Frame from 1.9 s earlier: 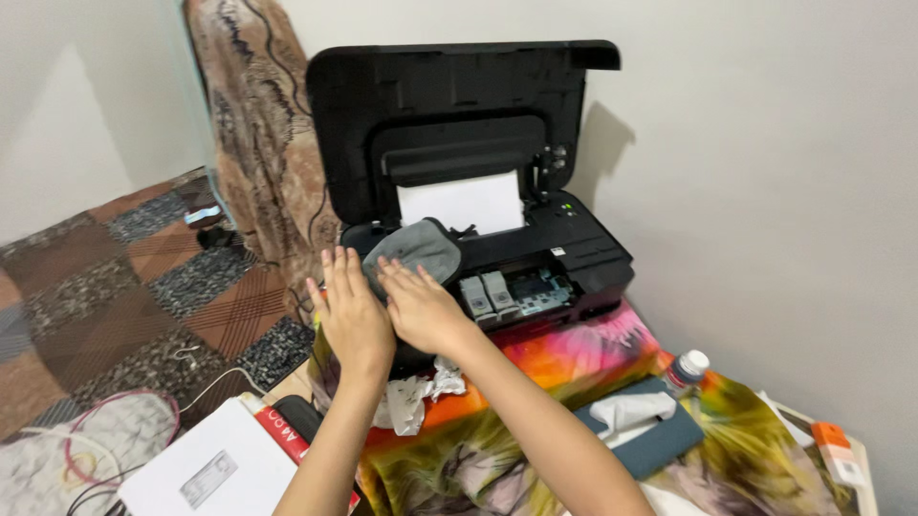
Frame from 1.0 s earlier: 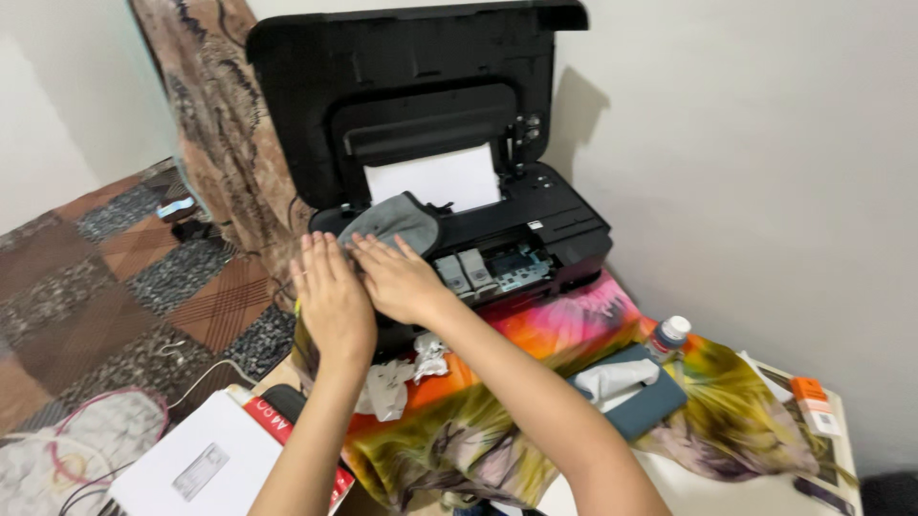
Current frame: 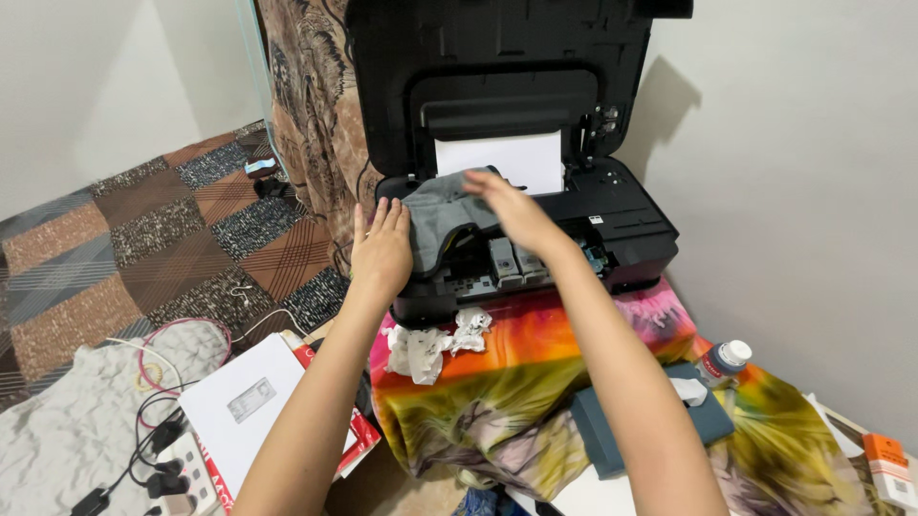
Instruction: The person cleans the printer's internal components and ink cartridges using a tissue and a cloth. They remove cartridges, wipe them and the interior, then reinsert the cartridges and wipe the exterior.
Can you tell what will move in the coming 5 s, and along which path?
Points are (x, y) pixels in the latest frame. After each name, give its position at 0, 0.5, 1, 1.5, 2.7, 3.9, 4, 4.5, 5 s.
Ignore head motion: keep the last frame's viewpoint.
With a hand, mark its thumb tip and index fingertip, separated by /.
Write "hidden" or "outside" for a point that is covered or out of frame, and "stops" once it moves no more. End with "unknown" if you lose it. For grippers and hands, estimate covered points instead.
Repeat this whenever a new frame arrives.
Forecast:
grey and yellow microfiber cloth: (445, 218) (444, 208) (439, 222) (453, 222) (453, 209) (469, 189) (467, 179) (450, 251) (439, 242)
left hand: (396, 238)/(401, 203) (435, 249)/(425, 240) (354, 158)/(355, 165) (380, 149)/(359, 136) (395, 229)/(371, 222) (418, 207)/(405, 180) (396, 160)/(397, 147) (382, 280)/(386, 277) (341, 232)/(333, 218)
right hand: (484, 188)/(464, 171) (533, 191)/(513, 171) (524, 159)/(515, 149) (514, 149)/(517, 137) (481, 127)/(504, 85) (517, 111)/(510, 107) (529, 71)/(522, 71) (540, 238)/(532, 235) (411, 235)/(404, 216)

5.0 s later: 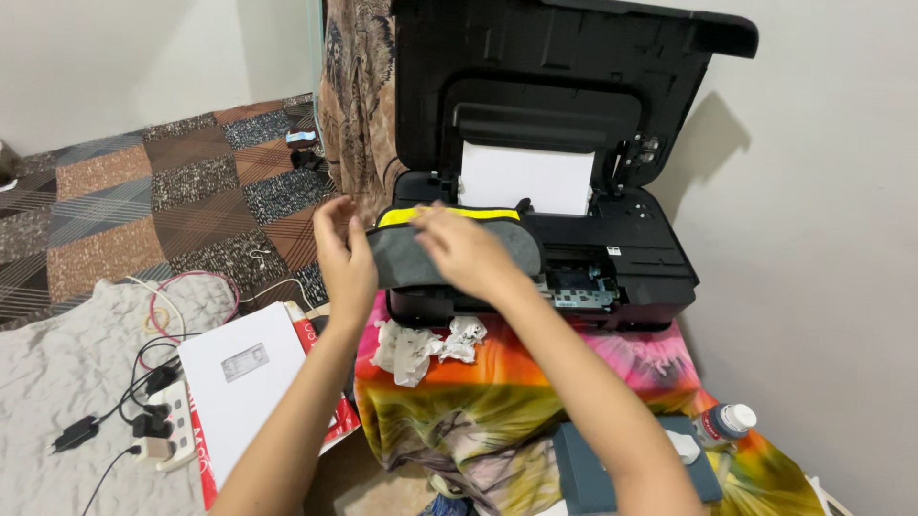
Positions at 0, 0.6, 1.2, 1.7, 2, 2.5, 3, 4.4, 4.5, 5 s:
grey and yellow microfiber cloth: (450, 249) (454, 262) (443, 223) (442, 206) (435, 221) (442, 216) (455, 209) (556, 215) (538, 212) (443, 226)
left hand: (355, 222)/(350, 208) (352, 245)/(386, 230) (365, 246)/(379, 227) (387, 271)/(381, 234) (387, 275)/(358, 231) (385, 274)/(351, 235) (387, 273)/(378, 229) (381, 270)/(391, 233) (382, 271)/(393, 234) (379, 270)/(359, 229)
right hand: (424, 237)/(420, 217) (416, 269)/(406, 242) (429, 227)/(401, 227) (422, 206)/(398, 201) (428, 235)/(397, 231) (402, 227)/(408, 212) (410, 217)/(398, 214) (510, 236)/(488, 217) (491, 239)/(468, 218) (460, 203)/(437, 168)

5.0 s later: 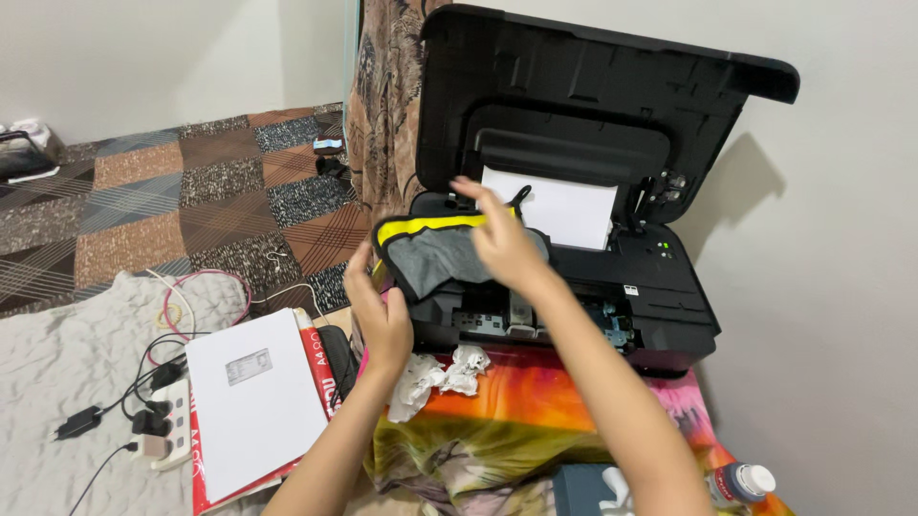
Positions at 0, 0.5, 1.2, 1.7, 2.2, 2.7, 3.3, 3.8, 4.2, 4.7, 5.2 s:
grey and yellow microfiber cloth: (456, 251) (467, 249) (456, 245) (531, 255) (505, 252) (561, 255) (497, 247) (571, 253) (585, 252) (526, 242) (579, 246)
left hand: (387, 291)/(371, 247) (399, 283)/(402, 269) (431, 265)/(437, 232) (501, 271)/(512, 258) (477, 265)/(479, 268) (528, 268)/(545, 261) (477, 267)/(471, 246) (555, 275)/(552, 248) (577, 276)/(568, 249) (520, 255)/(504, 236) (553, 260)/(561, 240)
right hand: (476, 228)/(455, 191) (540, 231)/(549, 218) (463, 270)/(459, 240) (543, 277)/(538, 257) (515, 276)/(511, 257) (577, 280)/(570, 265) (500, 271)/(497, 250) (587, 271)/(586, 255) (594, 258)/(590, 246) (535, 250)/(533, 236) (588, 256)/(594, 244)

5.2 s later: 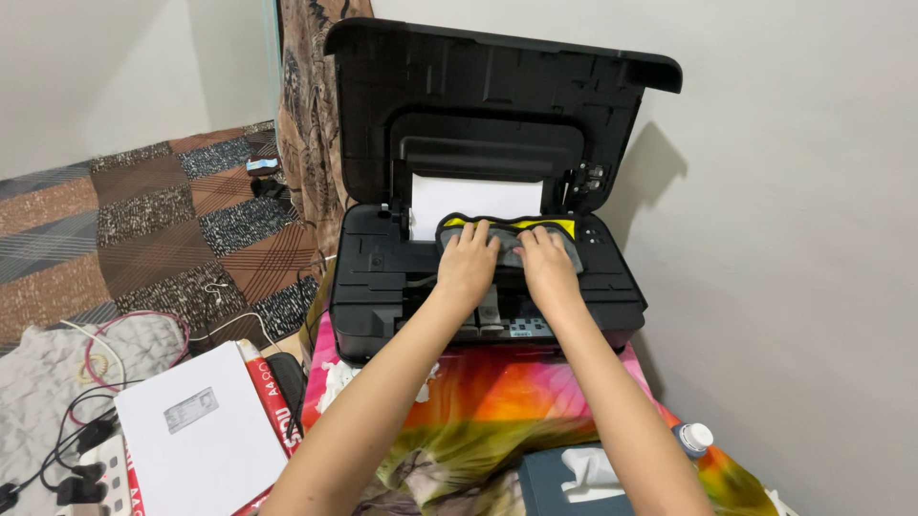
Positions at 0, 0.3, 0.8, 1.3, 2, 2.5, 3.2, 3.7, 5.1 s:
grey and yellow microfiber cloth: (508, 242) (487, 247) (431, 252) (383, 261) (375, 296) (376, 300) (392, 304) (382, 298) (545, 264)
left hand: (486, 258)/(491, 238) (468, 263)/(474, 245) (405, 277)/(416, 258) (360, 300)/(357, 259) (347, 336)/(344, 305) (353, 344)/(351, 311) (368, 354)/(367, 321) (360, 332)/(355, 297) (526, 279)/(532, 253)
right hand: (516, 251)/(520, 239) (498, 264)/(490, 249) (431, 276)/(427, 258) (381, 282)/(373, 266) (374, 329)/(366, 311) (381, 335)/(369, 316) (392, 353)/(386, 333) (383, 326)/(378, 302) (555, 276)/(553, 258)

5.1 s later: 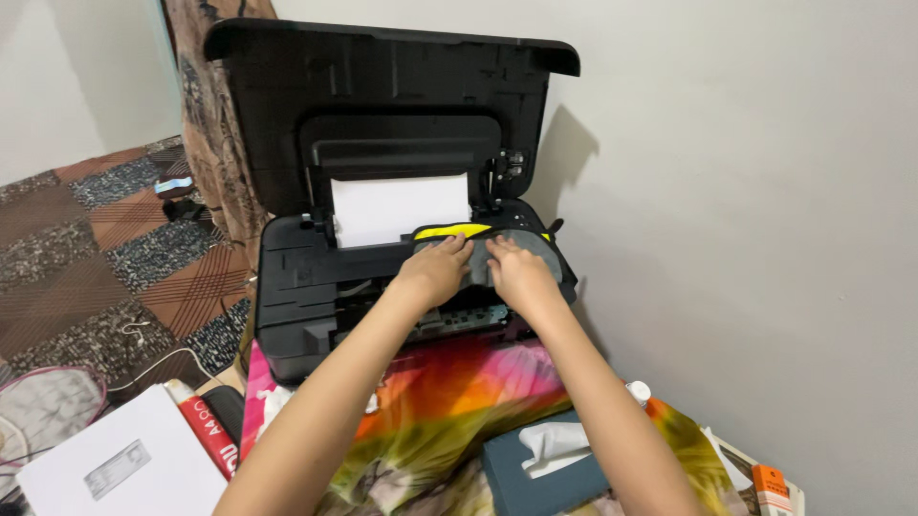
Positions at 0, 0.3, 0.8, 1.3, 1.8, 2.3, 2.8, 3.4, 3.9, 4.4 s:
grey and yellow microfiber cloth: (483, 252) (500, 239) (492, 231) (489, 230) (491, 221) (488, 222) (497, 221) (387, 267) (394, 270) (386, 275)
left hand: (467, 269)/(470, 242) (487, 254)/(486, 229) (408, 223)/(404, 207) (308, 237)/(298, 219) (319, 240)/(308, 218) stops
right hand: (494, 262)/(490, 245) (508, 241)/(501, 225) (503, 232)/(496, 218) (497, 231)/(492, 219) (515, 224)/(510, 207) (510, 218)/(500, 205) (505, 225)/(503, 206) (378, 285)/(370, 259) (399, 276)/(386, 251) (378, 282)/(368, 264)

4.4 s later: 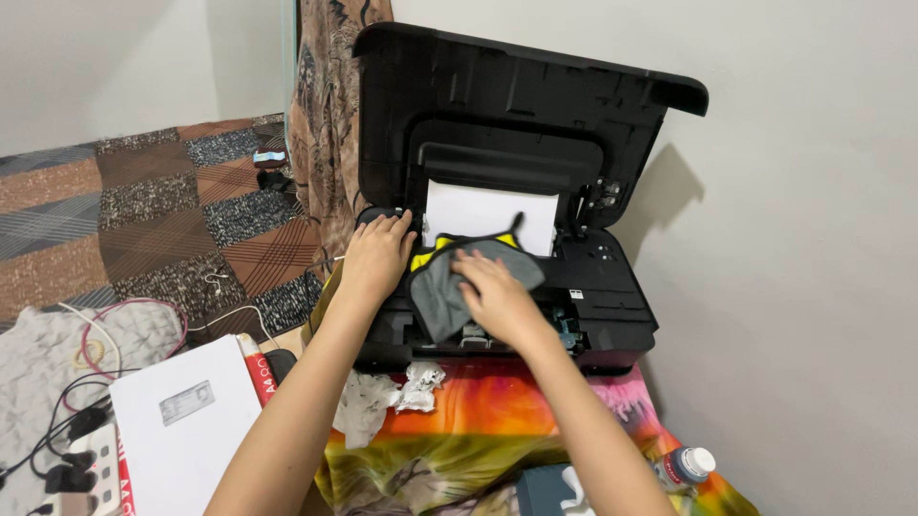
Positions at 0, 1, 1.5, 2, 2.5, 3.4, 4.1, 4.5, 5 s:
grey and yellow microfiber cloth: (470, 278) (461, 263) (458, 257) (463, 268) (483, 258) (470, 284) (486, 258) (547, 251) (599, 289)
left hand: (412, 235)/(406, 213) (405, 238)/(404, 212) (403, 237)/(404, 211) (405, 238)/(405, 210) (403, 239)/(407, 212) (434, 186)/(429, 180) (447, 196)/(446, 186) (548, 258)/(525, 217) (549, 246)/(543, 219)
right hand: (462, 284)/(455, 264) (437, 279)/(429, 263) (433, 276)/(418, 260) (433, 276)/(429, 263) (488, 231)/(487, 231) (477, 286)/(461, 258) (495, 248)/(481, 217) (570, 216)/(572, 208) (663, 255)/(676, 233)

